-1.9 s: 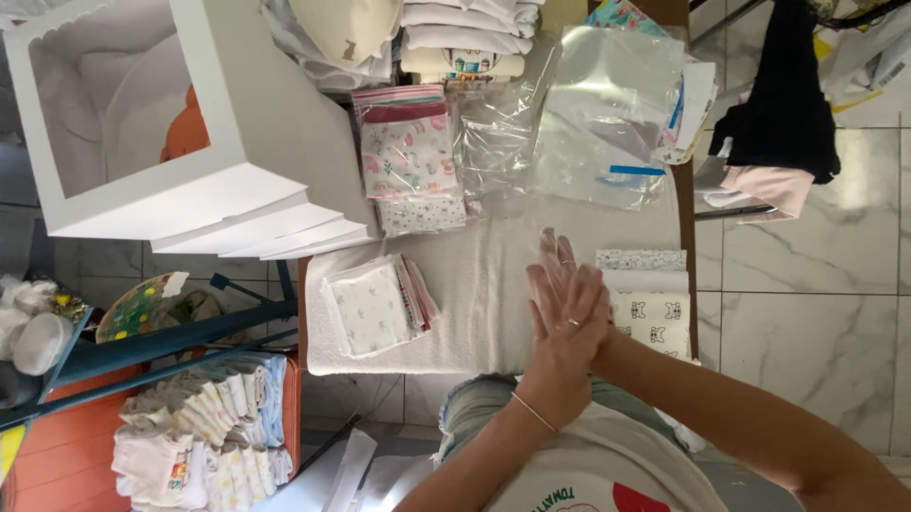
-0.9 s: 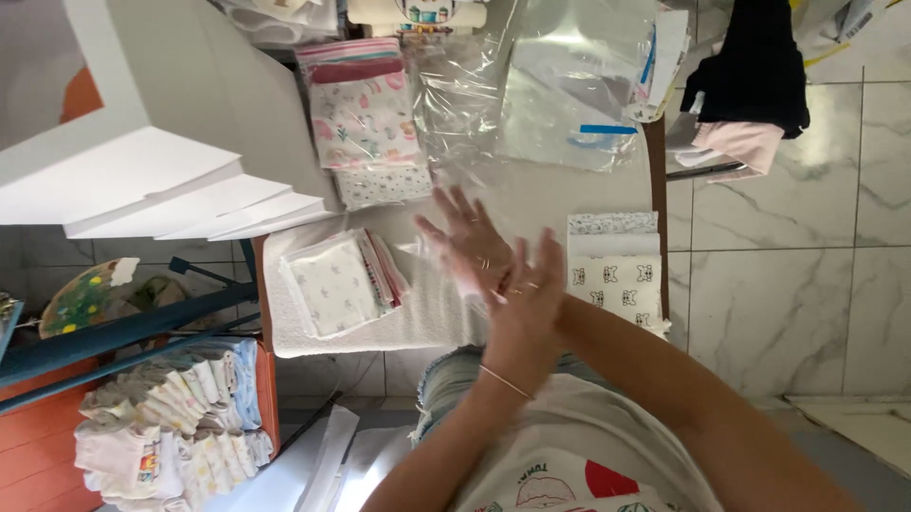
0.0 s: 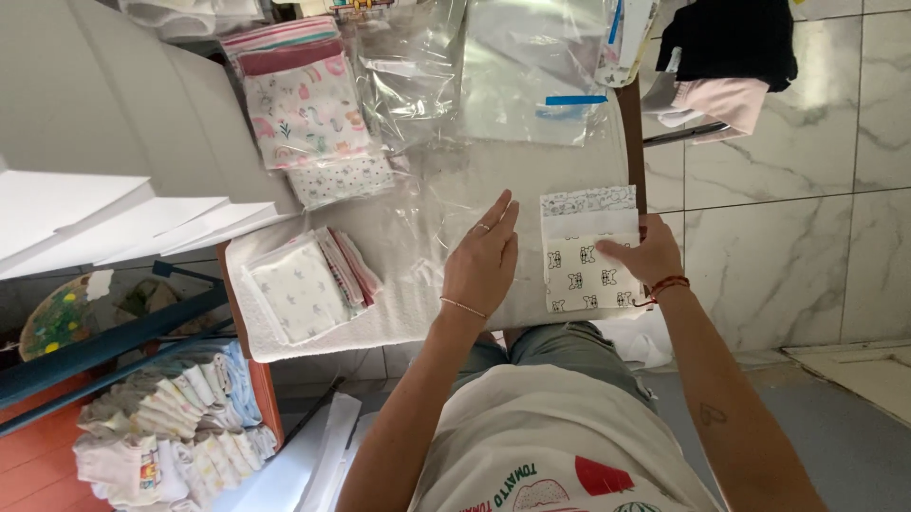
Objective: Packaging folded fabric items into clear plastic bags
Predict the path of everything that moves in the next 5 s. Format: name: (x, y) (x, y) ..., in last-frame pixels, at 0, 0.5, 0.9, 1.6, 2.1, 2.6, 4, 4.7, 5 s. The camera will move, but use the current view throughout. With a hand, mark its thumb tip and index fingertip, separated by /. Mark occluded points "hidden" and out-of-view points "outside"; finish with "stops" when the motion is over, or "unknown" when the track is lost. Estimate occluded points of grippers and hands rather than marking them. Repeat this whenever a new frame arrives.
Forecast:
dog-print folded cloth set: (591, 252) (593, 251) (611, 244) (576, 238) (540, 259) (588, 224) (581, 218) (571, 242) (543, 233)
clear plastic bag: (448, 235) (461, 244) (455, 228) (452, 199) (454, 189) (503, 182) (556, 202) (557, 213) (525, 211)
left hand: (507, 240)/(518, 207) (484, 240)/(494, 217) (479, 240)/(492, 212) (494, 238)/(502, 175) (488, 240)/(523, 173) (565, 243)/(600, 194) (534, 246)/(518, 234) (548, 233)/(545, 230) (511, 238)/(501, 237)
right hand: (597, 246)/(636, 228) (593, 250)/(621, 243) (633, 254)/(637, 231) (560, 278)/(571, 241) (535, 290)/(558, 314) (556, 259)/(551, 234) (588, 248)/(580, 227) (610, 267)/(589, 237) (570, 261)/(565, 251)

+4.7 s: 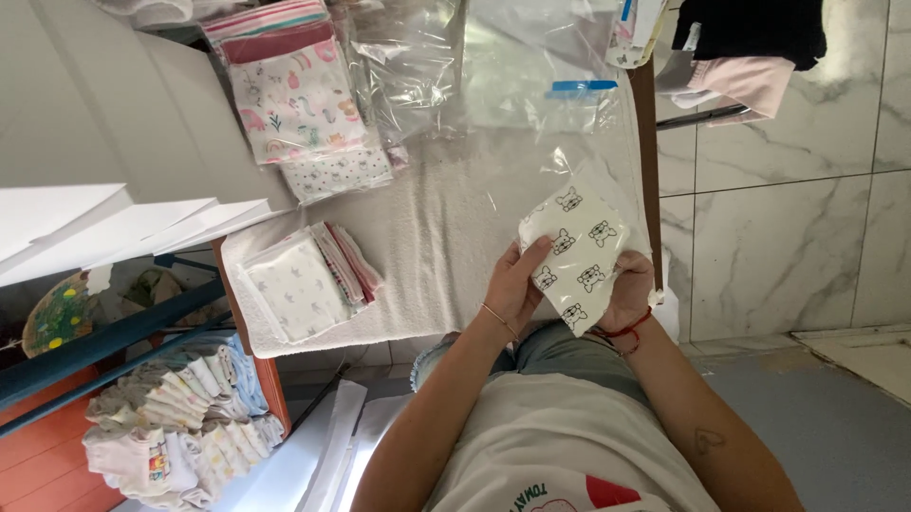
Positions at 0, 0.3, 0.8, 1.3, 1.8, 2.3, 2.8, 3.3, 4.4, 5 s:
dog-print folded cloth set: (578, 249) (547, 239) (519, 232) (523, 254) (526, 252) (519, 246) (482, 239) (485, 242) (466, 255) (478, 253)
clear plastic bag: (562, 210) (529, 209) (509, 223) (503, 234) (499, 242) (505, 247) (502, 247) (509, 255) (499, 263) (507, 264)
left hand: (553, 236)/(550, 231) (514, 238)/(504, 236) (544, 275)/(536, 273) (498, 263)/(493, 269) (497, 270)/(494, 285) (517, 280)/(506, 280) (535, 290)/(534, 290) (486, 302)/(473, 302) (447, 289)/(395, 284) (480, 282)/(453, 250)
right hand: (618, 265)/(596, 233) (576, 260)/(570, 249) (541, 263)/(541, 247) (538, 265)/(541, 246) (545, 281)/(552, 265) (530, 266)/(529, 248) (512, 261)/(500, 247) (508, 255)/(496, 247) (513, 297)/(532, 319) (511, 252)/(523, 229)

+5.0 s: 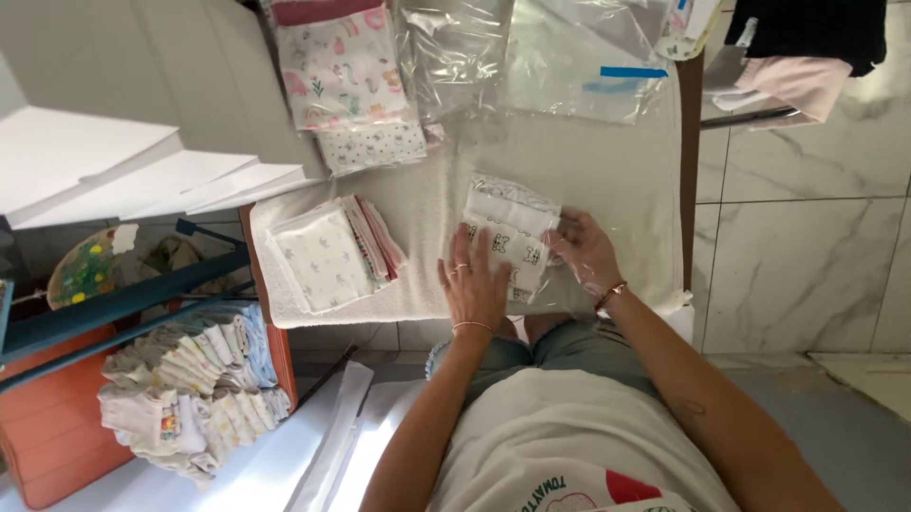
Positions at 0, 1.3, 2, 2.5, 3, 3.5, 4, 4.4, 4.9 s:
clear plastic bag: (538, 247) (547, 239) (537, 232) (545, 231) (549, 234) (544, 231) (539, 235) (533, 230) (537, 224)
left hand: (509, 264)/(484, 228) (467, 234)/(462, 208) (471, 237)/(462, 205) (473, 236)/(462, 204) (470, 248)/(454, 225) (479, 180)/(477, 165) (472, 185)/(474, 170) (485, 208)/(469, 166) (492, 206)/(492, 188)
right hand: (543, 235)/(556, 213) (546, 238)/(551, 218) (558, 188)/(562, 189) (545, 194)/(559, 192) (546, 226)/(559, 219) (553, 188)/(559, 194) (537, 192)/(554, 187) (535, 181)/(548, 186) (540, 191)/(548, 189)

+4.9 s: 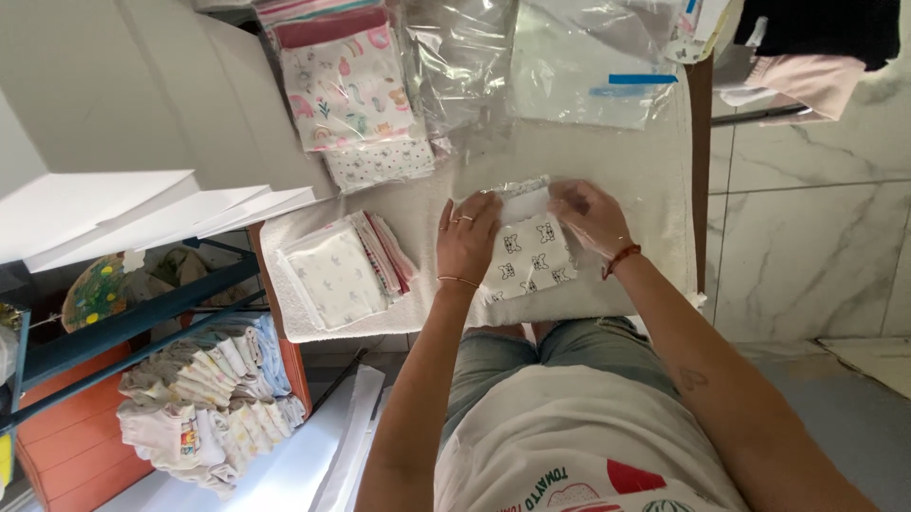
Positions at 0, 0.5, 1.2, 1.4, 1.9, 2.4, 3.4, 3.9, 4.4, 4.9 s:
dog-print folded cloth set: (521, 239) (518, 243) (518, 243) (518, 243) (518, 243) (528, 251) (340, 92) stops
clear plastic bag: (548, 236) (555, 241) (567, 242) (567, 242) (567, 239) (555, 242) (374, 82) stops
clear plastic bag: (592, 60) (592, 60) (592, 60) (592, 60) (592, 60) (592, 60) (592, 60) outside (584, 7) (462, 196)
left hand: (501, 218)/(501, 201) (533, 250)/(504, 197) (565, 294)/(560, 227) (569, 298)/(559, 229) (504, 262)/(491, 225) (507, 270)/(489, 267) (479, 301)/(475, 270) (498, 299)/(503, 269) (503, 298)/(513, 268) (587, 283)/(508, 207)
right hand: (550, 204)/(558, 200) (570, 239)/(566, 230) (638, 242)/(617, 238) (703, 217)/(654, 226) (669, 193)/(686, 184) (597, 238)/(617, 239) (710, 98)/(720, 86) (657, 49)/(676, 46) (677, 46)/(677, 53) (629, 122)/(620, 102)

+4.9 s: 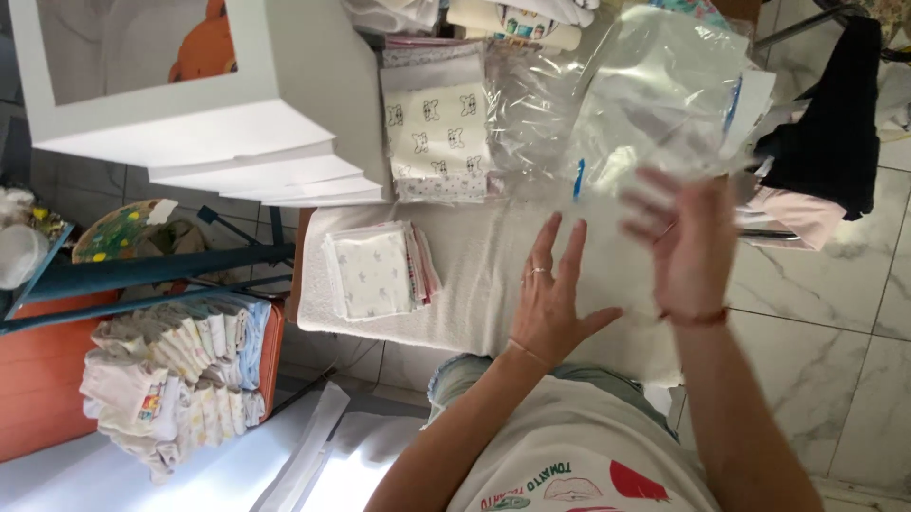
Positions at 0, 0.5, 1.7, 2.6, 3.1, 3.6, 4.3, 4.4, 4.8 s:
clear plastic bag: (648, 164) (572, 277) (543, 267) (582, 270) (606, 303) (591, 305) (558, 294) stops
left hand: (623, 308)/(580, 227) (560, 319)/(565, 313) (512, 280)/(524, 273) (605, 344)/(645, 302) (635, 421)/(713, 372) (502, 268)/(494, 262) (456, 310)/(453, 299) (428, 310)/(406, 289) (371, 301)/(377, 294)
right hand: (693, 183)/(684, 171) (647, 267)/(640, 279) (582, 286)/(573, 280) (603, 259)/(567, 243) (514, 282)/(539, 237) (529, 294)/(530, 240) (633, 305)/(630, 293) (636, 299)/(630, 287) (606, 292)/(601, 278)

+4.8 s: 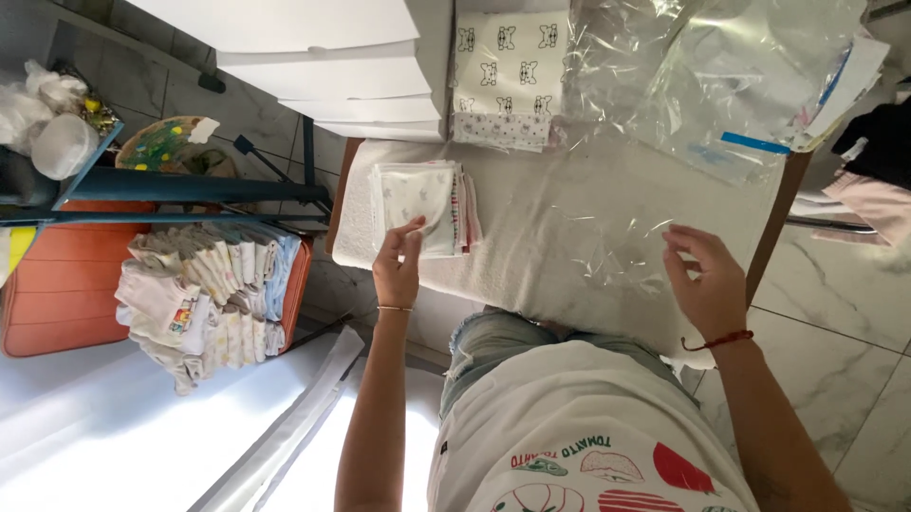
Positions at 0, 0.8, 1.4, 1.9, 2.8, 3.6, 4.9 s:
cream cloth with faint print: (417, 208) (413, 204) hidden hidden hidden hidden (632, 216)
pink and teal print cloth: hidden hidden (598, 232) (611, 254) (615, 254) (685, 296) (610, 249)
plain white folded cloth: hidden hidden hidden hidden hidden (597, 252) (534, 237)
left hand: (416, 234)/(423, 228) (429, 244)/(433, 226) (554, 278)/(540, 254) (574, 266)/(564, 243) (586, 254)/(576, 252) (575, 258)/(559, 245) (508, 242)/(498, 234)
right hand: (668, 252)/(664, 236) (654, 266)/(650, 250) (619, 234)/(635, 212) (638, 259)/(656, 251) (642, 254)/(656, 255) (699, 288)/(694, 285) (622, 255)/(624, 250)

